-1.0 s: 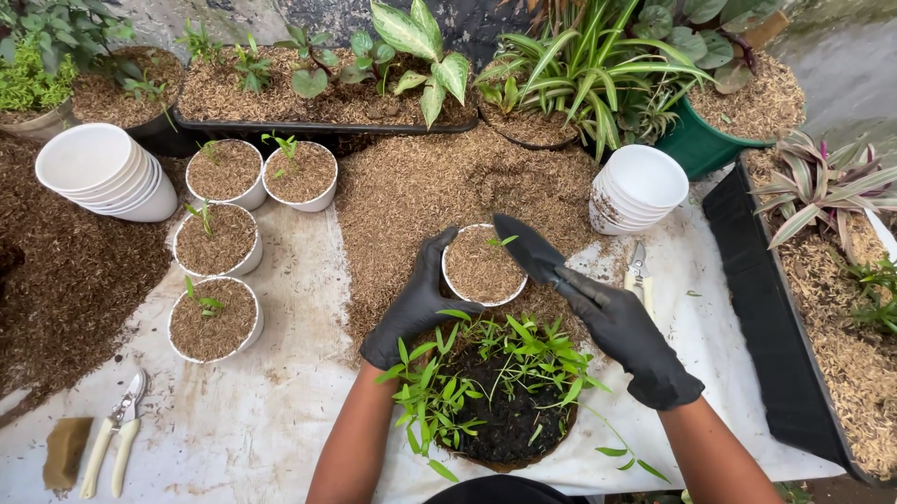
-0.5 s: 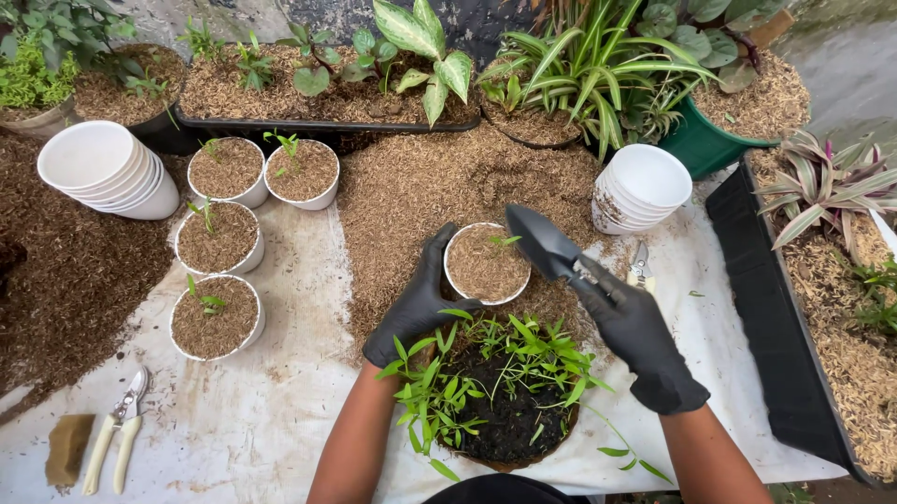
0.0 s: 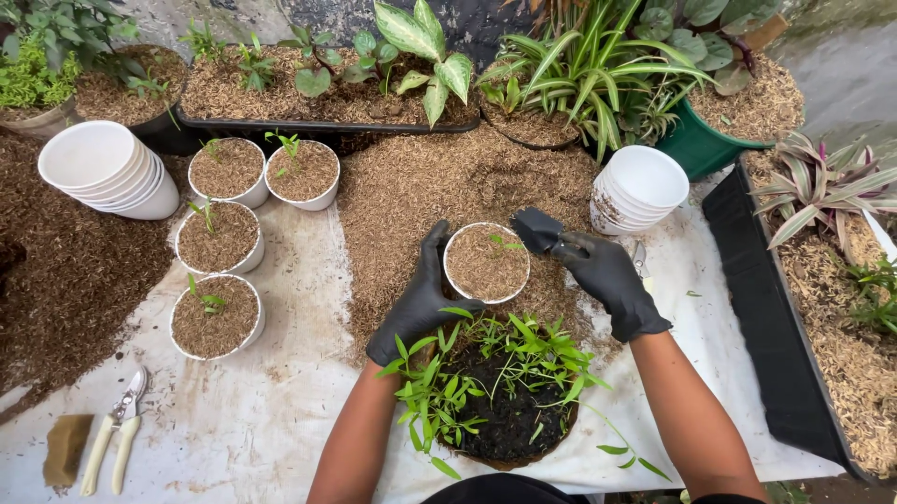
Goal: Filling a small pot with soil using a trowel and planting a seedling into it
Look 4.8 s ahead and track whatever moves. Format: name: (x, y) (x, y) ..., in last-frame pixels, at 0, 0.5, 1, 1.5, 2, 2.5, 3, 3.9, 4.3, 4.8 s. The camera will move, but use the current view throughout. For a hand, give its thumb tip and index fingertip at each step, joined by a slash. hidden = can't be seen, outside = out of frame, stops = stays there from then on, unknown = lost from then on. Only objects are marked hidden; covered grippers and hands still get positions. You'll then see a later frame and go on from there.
black hand trowel: (552, 239) (571, 234) (537, 252) (534, 242) (565, 245) (565, 236) (569, 233) (544, 250) (536, 252) (532, 248)
right hand: (561, 253)/(562, 234) (595, 260)/(597, 233) (563, 283)/(560, 264) (562, 266)/(558, 248) (583, 262)/(586, 244) (579, 263)/(578, 245) (589, 265)/(587, 248) (567, 281)/(559, 263) stops

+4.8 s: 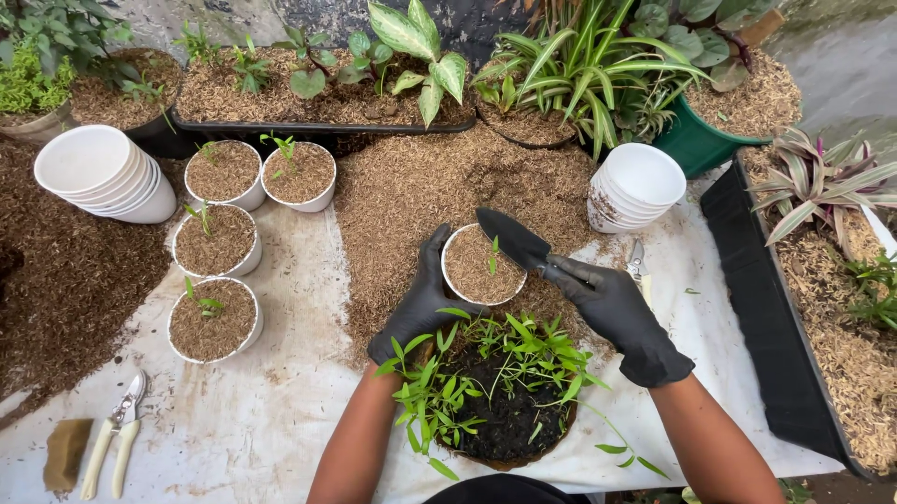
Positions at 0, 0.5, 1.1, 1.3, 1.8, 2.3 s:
left hand: (491, 313)/(449, 228) (487, 311)/(443, 225) (495, 305)/(438, 219) (483, 303)/(433, 213) stops

